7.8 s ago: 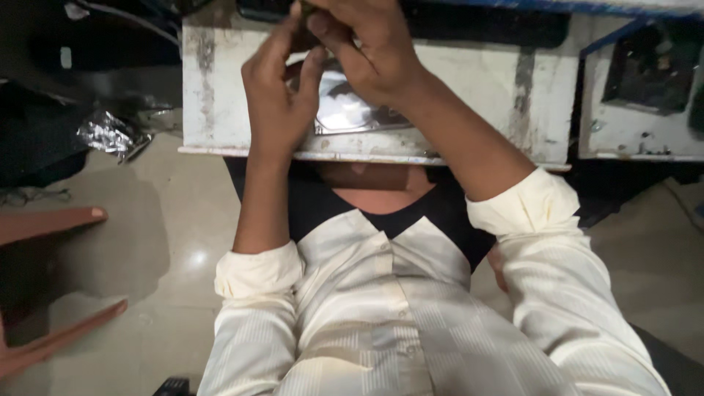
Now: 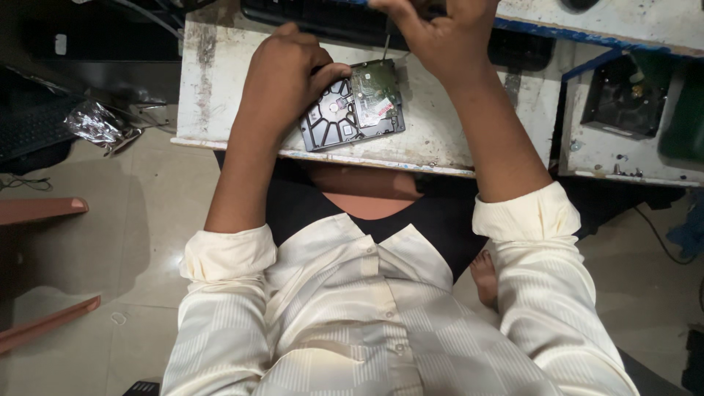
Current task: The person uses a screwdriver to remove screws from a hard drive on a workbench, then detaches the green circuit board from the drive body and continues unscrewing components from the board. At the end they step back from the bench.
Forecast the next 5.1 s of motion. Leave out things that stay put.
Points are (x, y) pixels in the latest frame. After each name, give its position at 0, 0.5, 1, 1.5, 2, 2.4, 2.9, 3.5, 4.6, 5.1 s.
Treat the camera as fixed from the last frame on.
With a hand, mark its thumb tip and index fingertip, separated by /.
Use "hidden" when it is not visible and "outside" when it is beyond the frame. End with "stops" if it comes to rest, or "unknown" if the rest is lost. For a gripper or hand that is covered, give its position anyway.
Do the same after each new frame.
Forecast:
dark-handled screwdriver: hidden hidden (394, 23) (402, 25) (385, 21) (389, 24) (391, 7) (393, 16) (390, 2) (386, 2)
left hand: (349, 75)/(326, 69) (348, 74)/(329, 67) (346, 73)/(327, 67) (347, 70)/(327, 65) (365, 52)/(383, 30) (382, 35)/(388, 31) (393, 42)/(377, 21) (373, 39)/(387, 21) (377, 32)/outside (391, 44)/(380, 3)

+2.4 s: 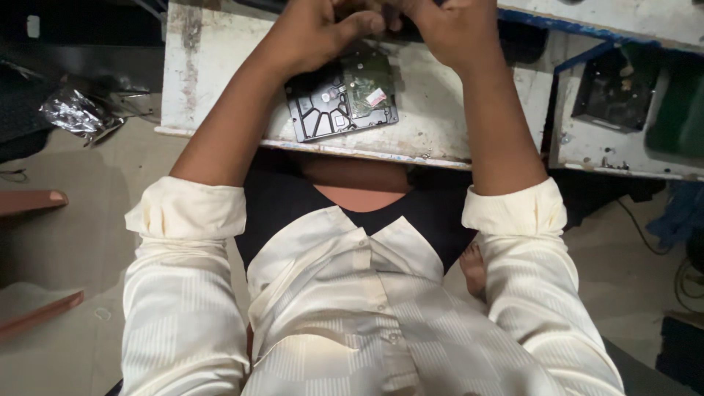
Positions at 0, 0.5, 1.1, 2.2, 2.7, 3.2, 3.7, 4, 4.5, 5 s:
dark-handled screwdriver: (385, 11) outside (389, 2) outside outside outside stops
left hand: (377, 23)/(384, 18) (390, 30)/(373, 7) (369, 27)/(383, 8) (373, 20)/outside (387, 32)/outside (381, 20)/outside (388, 30)/outside (386, 31)/(380, 3) (386, 13)/outside (392, 33)/outside
right hand: outside/(397, 4) (390, 2)/outside outside outside outside outside (385, 3)/outside (386, 3)/outside outside outside

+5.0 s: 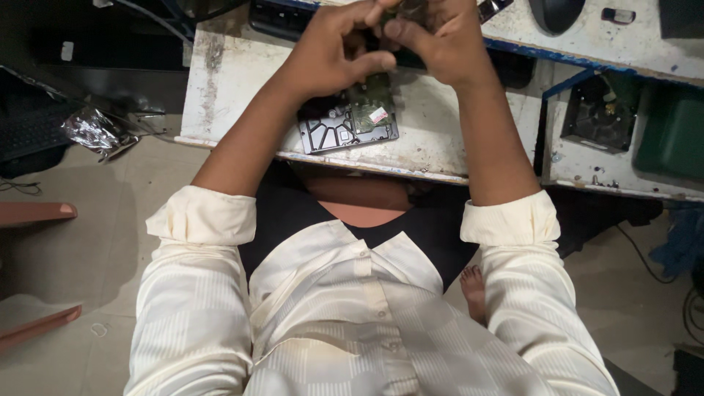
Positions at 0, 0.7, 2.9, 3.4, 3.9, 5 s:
dark-handled screwdriver: (388, 27) (391, 33) hidden hidden (370, 33) (372, 28)
left hand: (394, 62)/(390, 26) (379, 73)/(376, 52) (385, 103)/(394, 98) (359, 54)/(380, 54) (366, 29)/(372, 33) (368, 30)/(374, 27)
right hand: (391, 28)/(393, 12) (400, 15)/(399, 6) unknown

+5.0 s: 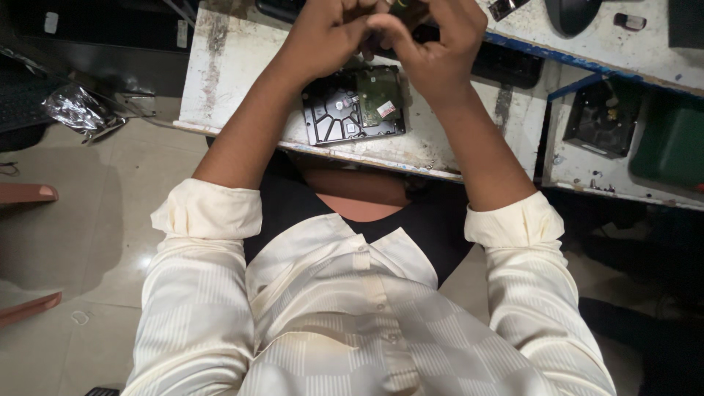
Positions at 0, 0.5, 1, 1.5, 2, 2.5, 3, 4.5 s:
left hand: (379, 19)/(385, 17) (375, 23)/(389, 12) (376, 22)/(382, 15) (374, 36)/(367, 4) (385, 57)/(380, 22) (383, 61)/(371, 33) (380, 44)/(381, 18) (365, 54)/(375, 29)
right hand: (371, 14)/outside (371, 19)/outside (379, 23)/outside (377, 27)/outside (381, 19)/outside (371, 23)/outside (385, 10)/outside (391, 10)/(392, 9)

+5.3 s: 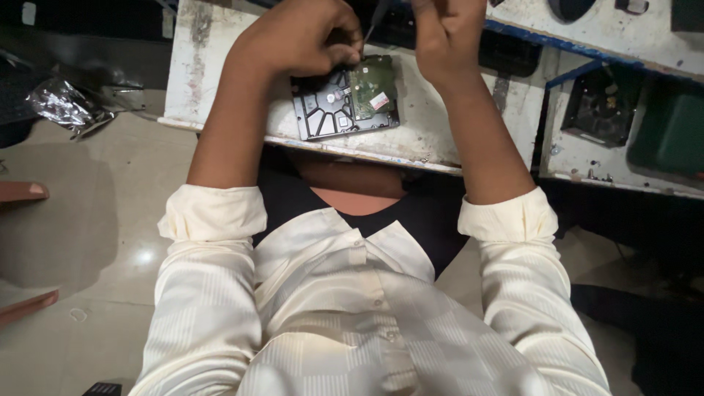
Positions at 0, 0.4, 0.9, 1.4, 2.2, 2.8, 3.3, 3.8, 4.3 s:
dark-handled screwdriver: (378, 14) (403, 13) (437, 11) (374, 23) (373, 25) (372, 27) (382, 26) (377, 23) (376, 35)
left hand: (352, 62)/(355, 48) (393, 101)/(393, 91) (364, 39)/(362, 36) (359, 31)/(354, 19) (356, 36)/(352, 25) (350, 46)/(352, 33) (372, 44)/(376, 26) (371, 72)/(359, 51) (370, 72)/(377, 50)

